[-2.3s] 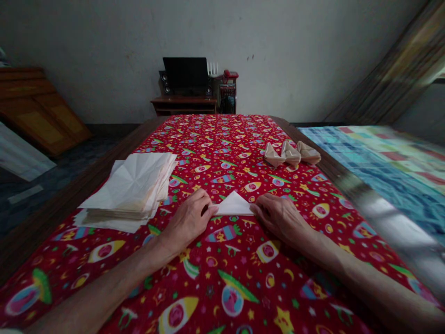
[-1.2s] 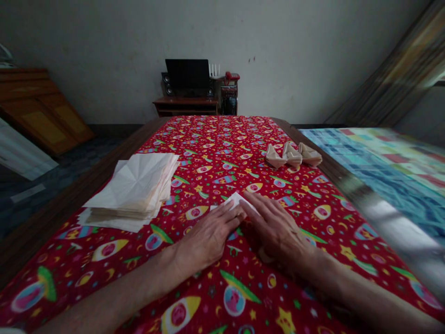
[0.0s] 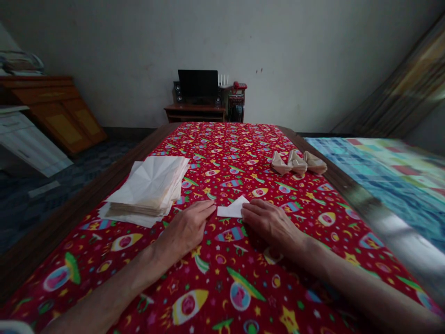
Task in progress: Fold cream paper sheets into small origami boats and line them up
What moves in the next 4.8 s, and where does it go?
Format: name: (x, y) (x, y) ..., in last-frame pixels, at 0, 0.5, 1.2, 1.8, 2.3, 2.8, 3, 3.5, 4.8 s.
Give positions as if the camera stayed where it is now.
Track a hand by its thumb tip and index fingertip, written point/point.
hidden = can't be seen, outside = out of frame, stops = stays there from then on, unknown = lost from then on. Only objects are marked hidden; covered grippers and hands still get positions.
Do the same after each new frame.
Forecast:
folded cream paper sheet: (238, 209) (237, 207) (235, 198) (240, 207) (236, 218) stops
left hand: (202, 216)/(219, 208) (206, 214)/(220, 201) (234, 203)/(237, 200) (231, 200)/(236, 197) (226, 210)/(240, 207) (225, 214)/(237, 205) (224, 217)/(236, 209) (224, 220)/(235, 210) (224, 217)/(222, 223)
right hand: (246, 221)/(244, 221) (249, 214)/(246, 216) (246, 207)/(246, 210) (251, 206)/(242, 203) (250, 215)/(244, 214) (245, 216)/(240, 213) (246, 217)/(241, 216) (246, 218)/(242, 217) (247, 216)/(249, 225)

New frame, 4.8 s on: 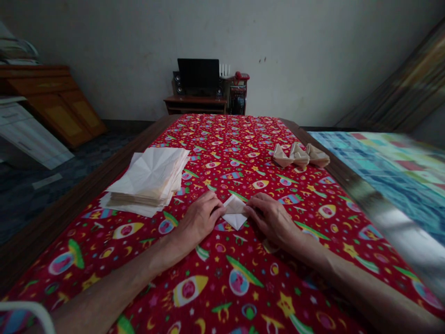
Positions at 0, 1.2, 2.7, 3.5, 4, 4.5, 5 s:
folded cream paper sheet: (235, 212) (235, 212) (235, 210) (233, 212) (236, 209) (237, 199) (238, 208)
left hand: (224, 208)/(222, 214) (221, 207)/(218, 211) (221, 229)/(242, 218) (205, 209)/(216, 206) (228, 204)/(223, 211) (229, 209)/(234, 209) (239, 216)/(237, 212)
right hand: (247, 208)/(249, 216) (249, 209)/(251, 217) (248, 216)/(236, 211) (255, 225)/(240, 214) (254, 222)/(241, 218) (255, 217)/(244, 214) (243, 221)/(241, 219)

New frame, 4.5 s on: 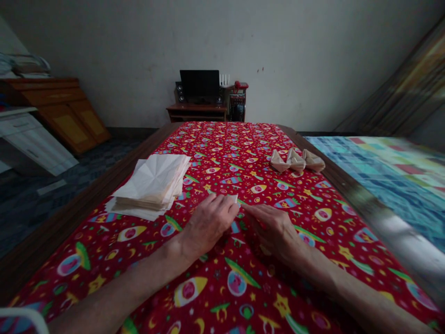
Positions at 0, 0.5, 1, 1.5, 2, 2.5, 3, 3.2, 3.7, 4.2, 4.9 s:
folded cream paper sheet: (235, 203) (236, 211) (239, 213) (239, 214) (237, 211) (235, 212) (235, 212) (239, 212) (240, 212) (235, 210) (232, 211)
left hand: (228, 212)/(232, 213) (238, 220)/(236, 215) (227, 221)/(231, 220) (229, 227)/(240, 229) (228, 220)/(233, 220) (226, 214)/(224, 219) (225, 213)/(224, 214) (231, 218)/(240, 208) (233, 234)/(243, 216) (227, 231)/(237, 216) (219, 213)/(222, 214)
right hand: (252, 220)/(242, 217) (242, 224)/(240, 223) (258, 218)/(253, 217) (254, 226)/(247, 222) (250, 222)/(246, 225) (247, 211)/(250, 217) (245, 212)/(251, 216) (245, 212)/(252, 216) (254, 215)/(250, 213) (252, 232)/(235, 219) (242, 218)/(246, 223)

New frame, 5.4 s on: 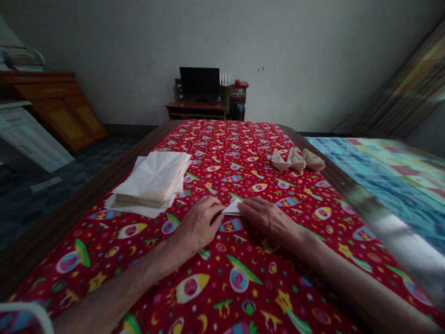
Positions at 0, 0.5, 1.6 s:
left hand: (223, 213)/(228, 211) (239, 214)/(238, 193) (230, 211)/(238, 202)
right hand: (246, 218)/(239, 214) (244, 212)/(241, 214) (242, 208)/(243, 211)

